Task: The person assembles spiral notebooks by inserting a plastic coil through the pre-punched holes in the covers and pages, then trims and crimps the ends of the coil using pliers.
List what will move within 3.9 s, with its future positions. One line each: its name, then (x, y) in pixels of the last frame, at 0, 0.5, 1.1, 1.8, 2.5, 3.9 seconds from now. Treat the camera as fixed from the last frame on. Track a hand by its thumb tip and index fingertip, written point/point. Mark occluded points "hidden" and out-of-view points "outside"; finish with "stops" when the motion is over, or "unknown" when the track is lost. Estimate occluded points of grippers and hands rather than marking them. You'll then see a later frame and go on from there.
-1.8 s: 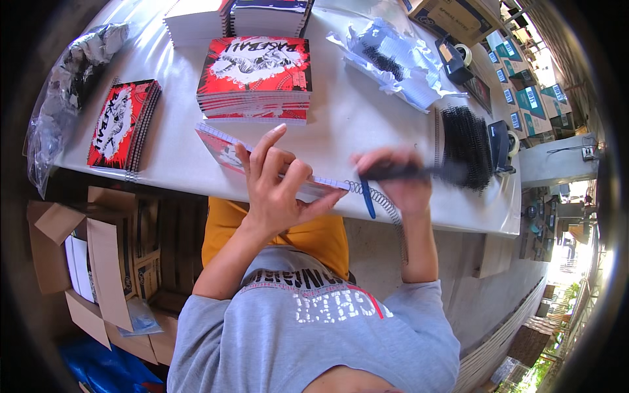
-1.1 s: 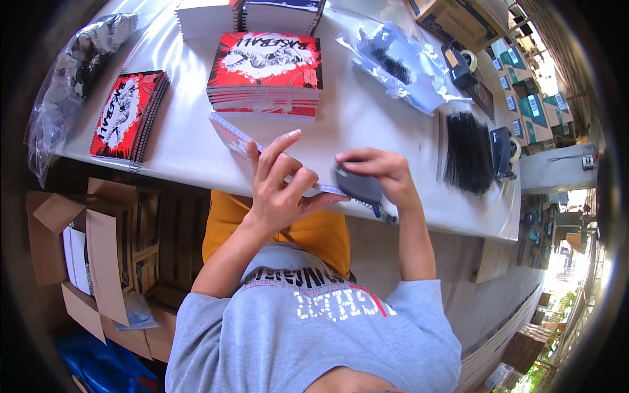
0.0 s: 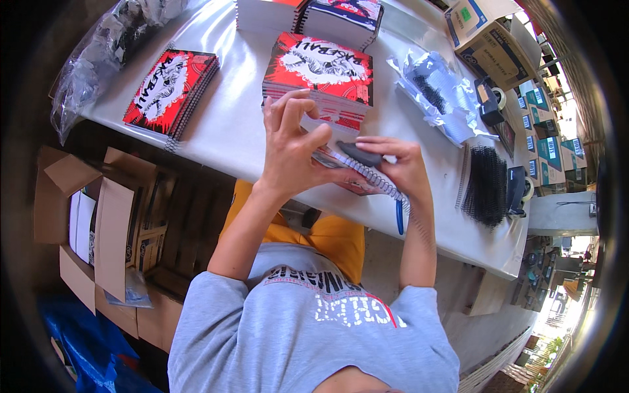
red baseball notebook: (334, 162) (346, 174) (348, 175) (355, 177) (364, 126) (169, 87)
black rubber pad: (360, 154) (373, 136) (338, 133) (325, 122) (423, 143) (423, 143)
blue-handled pliers: (400, 212) (400, 212) (400, 212) (401, 203) stops
black spiral coil: (391, 189) (379, 178) (366, 171) (356, 166) (375, 118) (145, 60)
left hand: (350, 174)/(322, 144) (350, 170)/(318, 134) (341, 165)/(302, 118) (338, 157)/(299, 108) (329, 136)/(329, 111) (108, 130)/(97, 132)
right hand: (375, 164)/(363, 153) (379, 145)/(366, 128) (354, 141)/(338, 126) (354, 128)/(336, 112) (394, 203)/(403, 187) (240, 67)/(258, 24)

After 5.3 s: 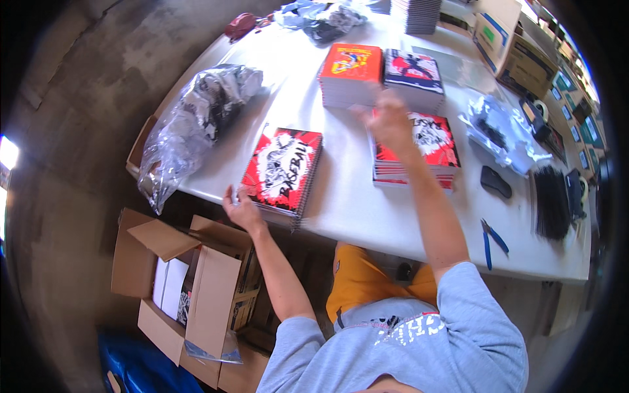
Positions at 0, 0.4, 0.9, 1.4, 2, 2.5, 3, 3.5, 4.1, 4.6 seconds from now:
red baseball notebook: (425, 140) (456, 142) (444, 213) (466, 209) (454, 208) (451, 208) (451, 210) (447, 218) (447, 213) (445, 208)
black rubber pad: (495, 182) (495, 182) (495, 182) (495, 182) (495, 182) (495, 182) (495, 182) (497, 187) (519, 262) (487, 224)
black spiral coil: hidden hidden hidden (534, 186) (508, 226) (507, 234) (516, 238) (506, 248) (499, 246) (509, 248)
left hand: (238, 187)/(231, 186) (352, 166)/(325, 145) (422, 221)/(393, 195) (470, 218)/(467, 213) (478, 226)/(479, 214) (476, 230)/(479, 217) (479, 227)/(477, 213) (478, 239)/(474, 223) (485, 238)/(472, 224) (477, 237)/(469, 194)
right hand: (356, 111)/(374, 86) (474, 146)/(479, 138) (452, 228)/(461, 216) (534, 190)/(541, 180) (502, 227)/(502, 214) (502, 234)/(501, 226) (505, 230)/(498, 218) (504, 199)/(503, 187) (501, 234)/(494, 225) (493, 226)/(485, 218)

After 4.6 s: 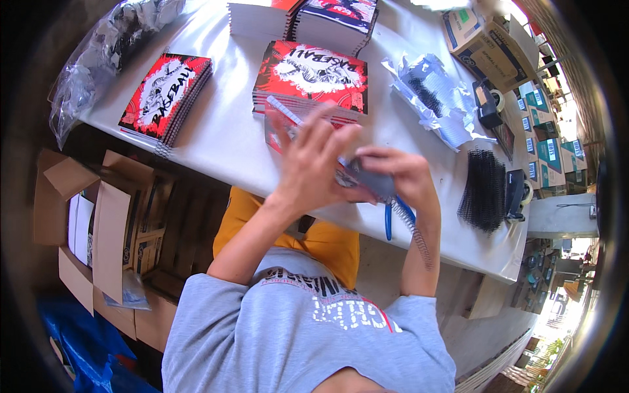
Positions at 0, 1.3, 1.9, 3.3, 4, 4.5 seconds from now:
red baseball notebook: (310, 147) (332, 172) (345, 176) (359, 134) (289, 132) (150, 83)
black rubber pad: (374, 179) (366, 173) (342, 120) (430, 158) stops
blue-handled pliers: (393, 214) (393, 214) (393, 214) (359, 204) (405, 214) (405, 214)
black spiral coil: (405, 216) (360, 180) (352, 168) (374, 121) (291, 92) (130, 63)
left hand: (362, 193)/(350, 136) (340, 169)/(305, 121) (336, 174)/(290, 108) (324, 153)/(343, 132) (194, 122)/(168, 103) (107, 111)/(104, 104)
right hand: (387, 184)/(371, 171) (355, 145)/(338, 133) (339, 140)/(322, 120) (341, 215)/(350, 176) (358, 157)/(381, 128) (185, 47)/(199, 30)

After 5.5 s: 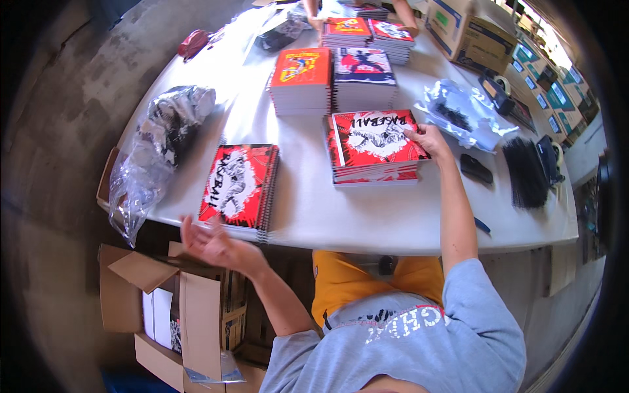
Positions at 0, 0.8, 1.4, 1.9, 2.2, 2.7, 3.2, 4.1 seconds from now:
red baseball notebook: (378, 137) (411, 208) (412, 209) (417, 202) (414, 208) (414, 199) (417, 200) (414, 206)
black spiral coil: hidden hidden hidden (512, 173) (488, 208) (479, 211) (474, 215) (480, 222)
left hand: (210, 221)/(189, 218) (439, 206)/(438, 193) (436, 215)/(440, 204) (448, 217)/(449, 202) (458, 220)/(445, 208) (459, 219)/(445, 206) (459, 216)/(446, 206) (451, 217)/(432, 212)
right hand: (407, 132)/(413, 128) (424, 223)/(430, 203) (513, 156)/(513, 154) (513, 175)/(512, 150) (477, 213)/(476, 202) (472, 217)/(471, 207) (473, 224)/(469, 212) (468, 225)/(464, 210)

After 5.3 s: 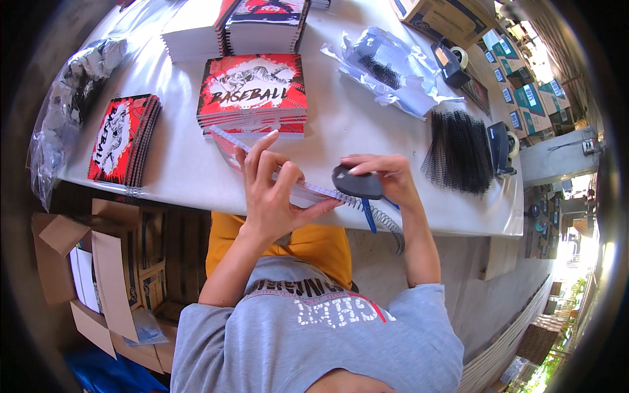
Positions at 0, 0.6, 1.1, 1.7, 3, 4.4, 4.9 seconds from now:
red baseball notebook: (270, 172) (254, 165) (277, 185) (263, 195) (251, 145) (101, 163) (20, 178)
black rubber pad: (357, 183) (334, 187) (298, 148) (322, 135) (367, 133) stops
blue-handled pliers: (370, 211) (370, 211) (370, 211) (370, 211) (369, 196) stops
black spiral coil: (381, 215) (371, 220) (337, 182) (318, 161) (282, 125) (99, 119) (42, 189)
left hand: (335, 196)/(295, 180) (320, 189)/(292, 153) (300, 179)/(263, 155) (306, 167)/(255, 123) (266, 149)/(257, 128) (96, 178)/(88, 176) unknown
right hand: (371, 185)/(359, 185) (352, 179)/(339, 169) (328, 155)/(315, 153) (331, 141)/(315, 125) (368, 204)/(381, 183) (269, 109)/(266, 73) (61, 116)/(45, 92)

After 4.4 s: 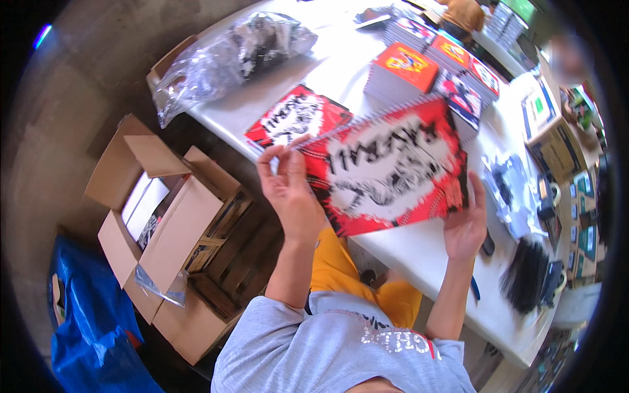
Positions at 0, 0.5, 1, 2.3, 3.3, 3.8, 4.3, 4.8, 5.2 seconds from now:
red baseball notebook: (383, 169) (259, 85) (298, 127) (327, 134) stops
red baseball notebook: hidden hidden hidden (431, 233) (411, 226) (417, 227) (418, 224) (419, 228) (415, 238)
black rubber pad: (487, 244) (487, 244) (487, 244) (487, 244) (487, 244) (487, 244) (487, 244) (487, 244) (480, 226)
black spiral coil: (369, 120) (301, 132) (321, 152) (344, 153) stops
black spiral coil: hidden hidden hidden hidden (497, 259) (477, 260) (464, 275) (464, 276) (467, 293)
left hand: (296, 154)/(284, 146) (180, 77)/(151, 66) (256, 126)/(253, 124) (410, 211)/(418, 207) (427, 233)/(429, 234) (438, 257)/(434, 241) (448, 268)/(438, 244) (444, 264)/(434, 240) (440, 274)/(434, 249)
right hand: (467, 201)/(465, 169) (292, 68)/(285, 27) (325, 127)/(355, 112) (510, 247)/(528, 245) (484, 262)/(490, 243) (474, 262)/(476, 248) (461, 277)/(460, 263) (465, 268)/(463, 256) (478, 249)/(481, 236)

